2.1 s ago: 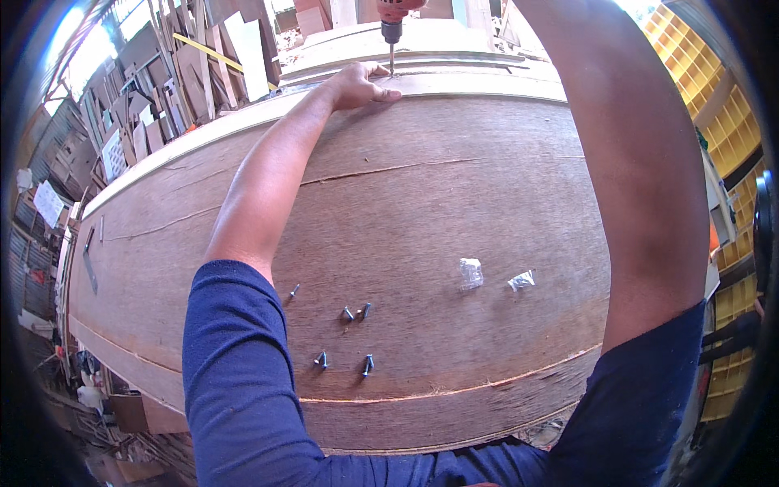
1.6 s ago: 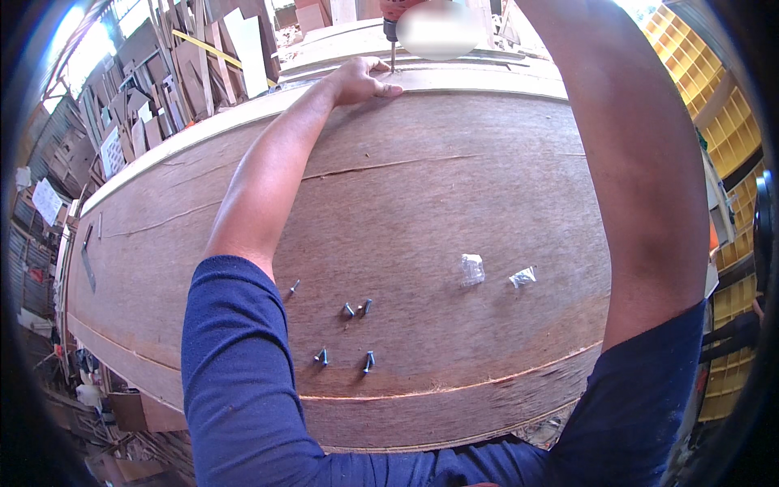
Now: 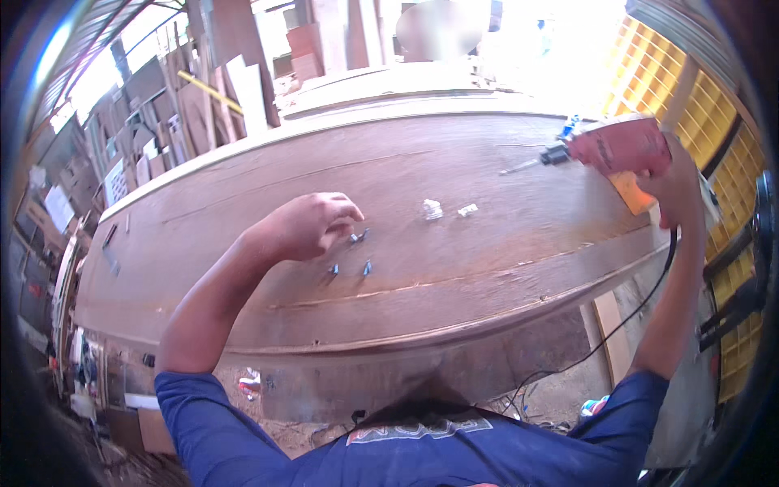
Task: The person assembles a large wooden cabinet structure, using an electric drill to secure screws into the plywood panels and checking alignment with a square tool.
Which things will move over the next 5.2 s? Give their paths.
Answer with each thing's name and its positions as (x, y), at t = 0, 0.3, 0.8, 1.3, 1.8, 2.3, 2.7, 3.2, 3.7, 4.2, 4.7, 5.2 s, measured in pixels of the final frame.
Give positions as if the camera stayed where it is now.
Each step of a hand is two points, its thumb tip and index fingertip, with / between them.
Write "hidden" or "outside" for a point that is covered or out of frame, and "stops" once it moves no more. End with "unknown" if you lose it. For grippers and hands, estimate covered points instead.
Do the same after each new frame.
red electric drill: (618, 149) (610, 194) (595, 207) (597, 203) (557, 267) (366, 359) (394, 360) (312, 413) (224, 423) (223, 360) (214, 308) (229, 296)
small metal screw: (354, 237) (354, 237) (353, 235) (364, 232) (233, 293) (165, 285) (191, 266) (164, 278) (115, 272) (124, 251) (190, 237) (173, 224)
left hand: (349, 234)/(357, 222) (324, 234)/(337, 224) (346, 239)/(350, 231) (358, 238)/(358, 228) (238, 290)/(241, 277) (173, 284)/(178, 276) (210, 262)/(210, 254) (188, 270)/(190, 274) (117, 263)/(123, 259) (127, 254)/(133, 244) (163, 240)/(166, 230) (176, 229)/(179, 221)
right hand: (645, 163)/(646, 125) (625, 226)/(632, 195) (610, 236)/(619, 208) (612, 232)/(621, 206) (545, 320)/(590, 287) (366, 402)/(426, 380) (388, 408)/(453, 384) (298, 441)/(345, 450) (219, 439)/(241, 463) (223, 387)/(229, 396) (212, 349)/(211, 337) (225, 332)/(227, 320)

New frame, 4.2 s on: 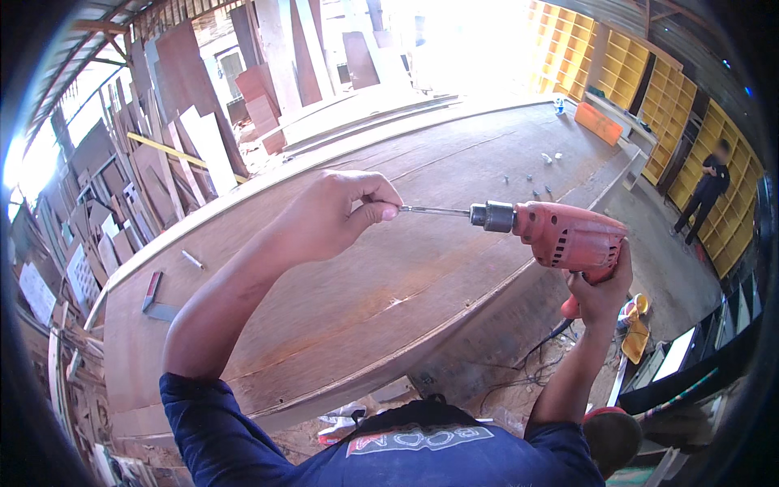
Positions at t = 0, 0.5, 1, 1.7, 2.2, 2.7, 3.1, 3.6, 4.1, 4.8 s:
red electric drill: (570, 239) (545, 211) (545, 202) (526, 208) (515, 205) stops
small metal screw: (405, 208) (402, 213) (398, 196) (402, 204) (401, 183) (401, 178) stops
left hand: (394, 218)/(391, 208) (383, 216)/(383, 205) (393, 202)/(390, 195) (396, 207)/(394, 201) (393, 187)/(394, 180) (399, 182)/(398, 175) (402, 182)/(404, 167) (348, 162)/(345, 154) (336, 155)/(335, 148) (335, 155)/(328, 146)
right hand: (569, 268)/(601, 237) (559, 238)/(586, 202) (554, 227)/(579, 194) (539, 240)/(562, 213) (519, 235)/(544, 210) stops

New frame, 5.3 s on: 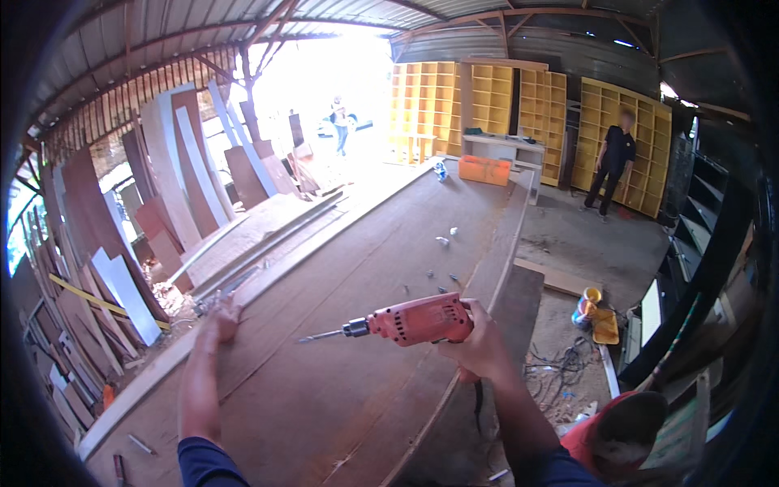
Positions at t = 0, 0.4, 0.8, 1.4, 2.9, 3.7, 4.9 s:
red electric drill: (421, 320) (420, 319) (418, 318) (421, 319) (427, 318) (418, 253) (248, 207)
small metal screw: (302, 340) (306, 340) (313, 340) (308, 331) (306, 336) (290, 360) (290, 360)
left hand: (235, 306)/(228, 290) (305, 242)/(299, 209) (257, 293)/(252, 275) (225, 315)/(215, 300) (317, 342)/(315, 333) (229, 313)/(225, 302) (230, 312)/(227, 302)
right hand: (436, 343)/(458, 302) (439, 344)/(457, 306) (434, 346)/(455, 307) (440, 345)/(460, 307) (442, 345)/(459, 305) (439, 277)/(450, 227) (264, 206)/(252, 190)

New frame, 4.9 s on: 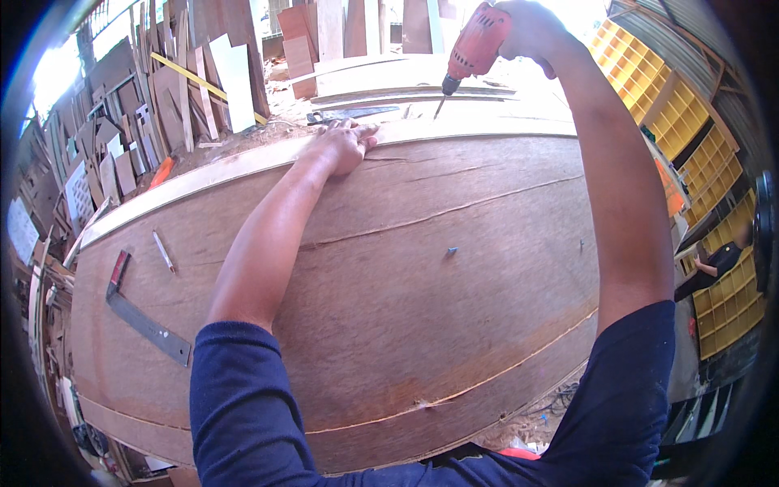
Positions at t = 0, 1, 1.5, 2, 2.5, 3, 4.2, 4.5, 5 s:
red electric drill: (478, 43) (463, 42) (464, 44) (466, 46) (471, 47) (555, 59) (626, 83) (601, 83) (572, 83)
small metal screw: (452, 251) (452, 251) (452, 251) (452, 251) (452, 251) (452, 251) (433, 131) (449, 124) (463, 124)
left hand: (374, 137)/(372, 124) (416, 137)/(416, 127) (416, 136)/(417, 125) (416, 137)/(416, 127) (416, 137)/(417, 125) (417, 138)/(418, 123) (423, 136)/(422, 131) (441, 125)/(436, 120) (451, 130)/(450, 117)
right hand: (503, 54)/(492, 29) (494, 53)/(486, 30) (494, 56)/(485, 34) (491, 63)/(482, 34) (499, 70)/(496, 41) (579, 81)/(588, 54) (643, 120)/(659, 85) (620, 117)/(633, 84) (595, 114)/(605, 82)

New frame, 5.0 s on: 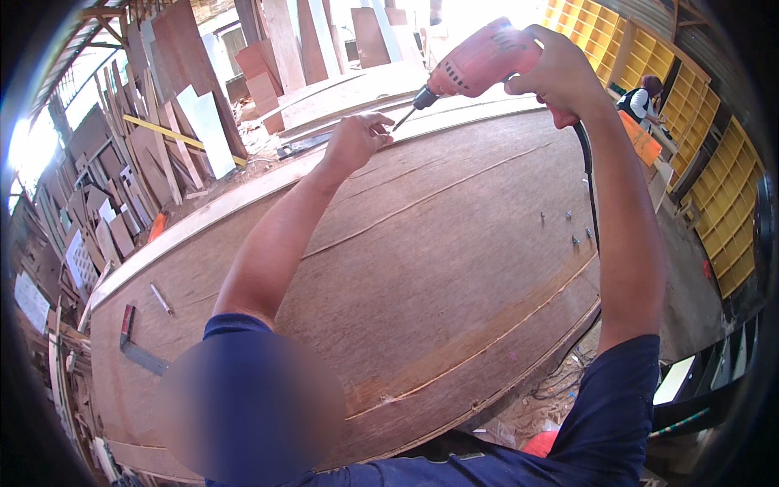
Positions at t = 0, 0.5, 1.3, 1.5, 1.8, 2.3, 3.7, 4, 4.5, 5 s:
red electric drill: (484, 60) (475, 59) (411, 44) (394, 46) (390, 49) (386, 49) (376, 54) (391, 53) (670, 188) (655, 343)
small metal screw: (392, 131) (388, 135) (379, 126) (378, 126) (378, 131) (375, 130) (375, 133) hidden hidden hidden
small metal screw: (542, 215) (542, 215) (542, 215) (542, 215) (542, 215) (542, 215) (542, 215) (542, 215) (542, 215) (558, 212)
left hand: (391, 139)/(389, 126) (388, 142)/(391, 123) (363, 129)/(376, 112) (367, 136)/(374, 112) (373, 138)/(374, 113) (372, 148)/(365, 127) (372, 152)/(363, 138) (369, 151)/(355, 138) (431, 162)/(435, 151) (546, 208)/(547, 203)
right hand: (515, 83)/(521, 47) (507, 83)/(514, 51) (410, 64)/(421, 54) (403, 70)/(412, 58) (400, 80)/(408, 65) (389, 85)/(396, 66) (392, 69)/(393, 48) (418, 58)/(421, 33) (659, 224)/(670, 213) (639, 365)/(652, 359)

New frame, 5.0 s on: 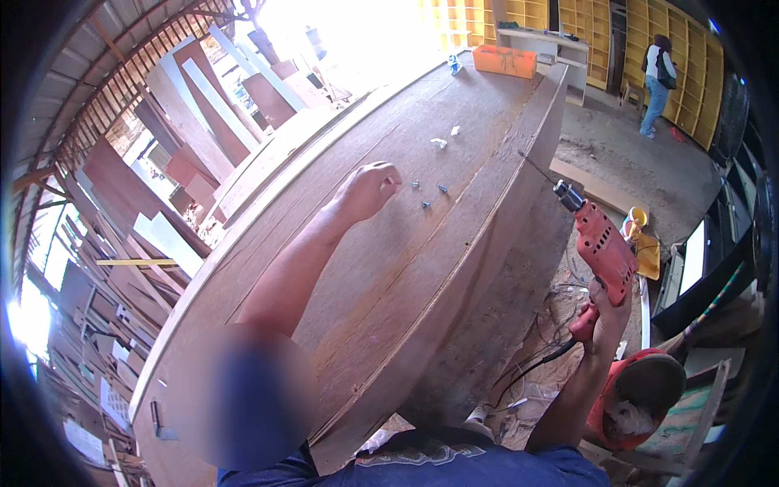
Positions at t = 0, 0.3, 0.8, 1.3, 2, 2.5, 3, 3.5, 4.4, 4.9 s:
red electric drill: (605, 250) (604, 252) (606, 242) (592, 235) (395, 391) (112, 270) (154, 242) (150, 240) stops
bluish metal screw: (443, 191) (443, 191) (440, 191) (345, 234) (272, 303) stops
left hand: (400, 189)/(400, 183) (415, 184)/(416, 179) (443, 193)/(442, 188) (345, 233)/(345, 231) (206, 375)/(205, 368) (183, 348)/(184, 344) (195, 310)/(195, 306) (195, 312)/(193, 304) (198, 314)/(195, 311) (198, 315)/(194, 311)
right hand: (595, 283)/(615, 267) (593, 283)/(610, 270) (599, 276)/(612, 262) (589, 273)/(599, 257) (395, 441)/(452, 393) (135, 318)/(115, 243) (165, 239)/(158, 214) (159, 234)/(149, 211) (155, 234)/(147, 215) (156, 241)/(152, 223)

